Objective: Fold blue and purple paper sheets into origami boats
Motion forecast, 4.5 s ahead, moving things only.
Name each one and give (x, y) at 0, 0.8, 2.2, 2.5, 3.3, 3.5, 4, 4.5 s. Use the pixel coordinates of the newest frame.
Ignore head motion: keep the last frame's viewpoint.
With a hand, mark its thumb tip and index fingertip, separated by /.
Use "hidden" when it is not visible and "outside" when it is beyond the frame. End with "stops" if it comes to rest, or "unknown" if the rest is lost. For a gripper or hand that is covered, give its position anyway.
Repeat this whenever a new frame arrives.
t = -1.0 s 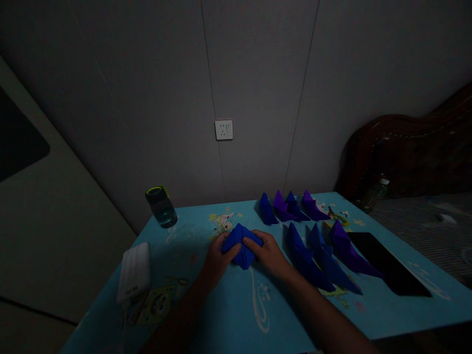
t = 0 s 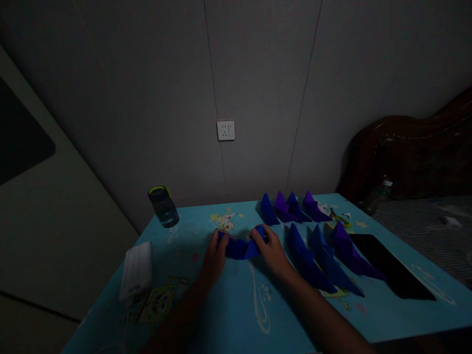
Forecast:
blue origami paper boat: (242, 247) (242, 234) (233, 240) (235, 238) (230, 242) (229, 241) (224, 245) (216, 240)
left hand: (228, 235)/(228, 236) (221, 235)/(219, 230) (238, 245)/(233, 232) (238, 247)/(236, 238) (229, 234)/(230, 235) (233, 238)/(231, 238) (220, 230)/(225, 235) (207, 227)/(213, 229)
right hand: (251, 230)/(253, 237) (266, 223)/(263, 223) (246, 242)/(245, 233) (243, 248)/(238, 243) (239, 247)/(241, 260) (238, 248)/(238, 261) (233, 259)/(230, 270) (236, 250)/(232, 267)

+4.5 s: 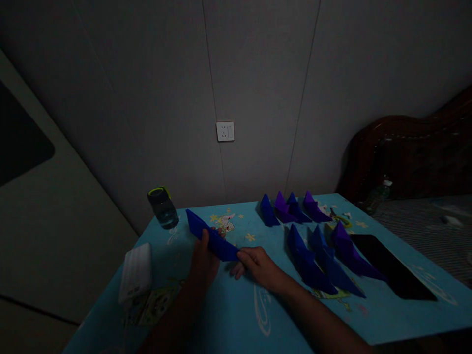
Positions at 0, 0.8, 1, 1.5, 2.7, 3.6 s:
blue origami paper boat: (215, 241) (229, 239) (235, 244) (238, 244) (243, 243) (243, 243)
left hand: (207, 228)/(213, 230) (229, 248)/(225, 233) (235, 240)/(233, 232) (224, 235)/(225, 229) (272, 270)/(280, 268) (275, 275)/(276, 265)
right hand: (236, 251)/(232, 269) (242, 243)/(242, 259) (242, 241)/(241, 244) (246, 239)/(246, 248) (255, 229)/(250, 226) (264, 227)/(258, 220)

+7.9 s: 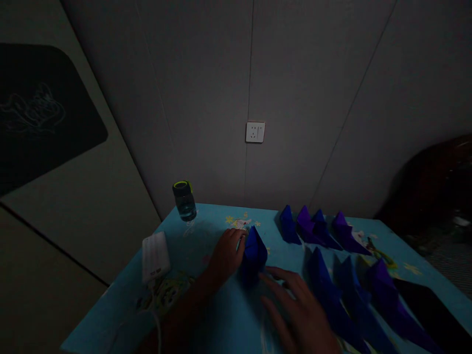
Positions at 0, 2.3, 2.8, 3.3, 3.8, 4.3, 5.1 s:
blue origami paper boat: (254, 255) (252, 262) (251, 261) (253, 264) (252, 269) (253, 268) (264, 261)
left hand: (244, 239)/(249, 237) (247, 251)/(246, 235) (247, 249)/(246, 235) (247, 254)/(245, 237) (247, 253)/(245, 239) (246, 251)/(245, 240) (256, 244)/(251, 232)

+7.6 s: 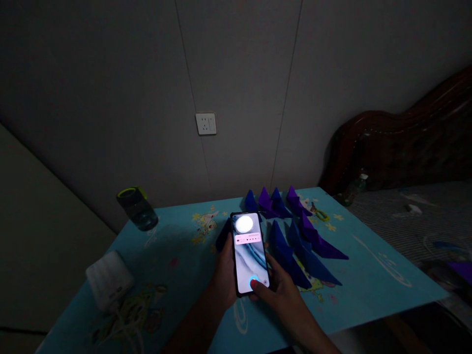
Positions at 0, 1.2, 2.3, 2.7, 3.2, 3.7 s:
blue origami paper boat: (223, 236) (223, 236) (223, 236) (223, 236) (231, 246) (229, 247)
black smartphone: (250, 253) (250, 253) (272, 252) (357, 238) (362, 247) (362, 248)
left hand: (235, 231)/(258, 231) (237, 232)/(257, 232) (251, 237)/(270, 233) (241, 242)/(246, 237) (228, 240)/(228, 235) (225, 242)/(225, 237)
right hand: (249, 278)/(253, 250) (251, 279)/(254, 253) (268, 280)/(295, 240) (349, 257)/(383, 239) (358, 260)/(382, 245) (360, 262)/(376, 250)

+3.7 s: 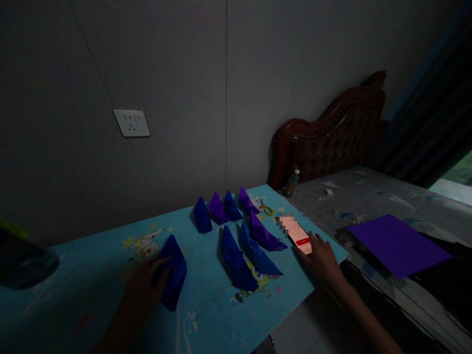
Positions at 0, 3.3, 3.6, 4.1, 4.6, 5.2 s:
blue origami paper boat: (173, 272) (152, 273) (152, 276) (146, 283) (146, 283) (164, 280)
black smartphone: (297, 235) (275, 240) stops
left hand: (166, 267)/(169, 260) (151, 269)/(155, 258) (153, 277)/(159, 259) (155, 277)/(150, 269) (150, 275)/(152, 267) (156, 277)/(162, 278)
right hand: (298, 247)/(308, 233) (167, 271)/(170, 251) (151, 287)/(158, 257) (167, 276)/(156, 262) (167, 280)/(161, 260) (181, 263)/(181, 253)

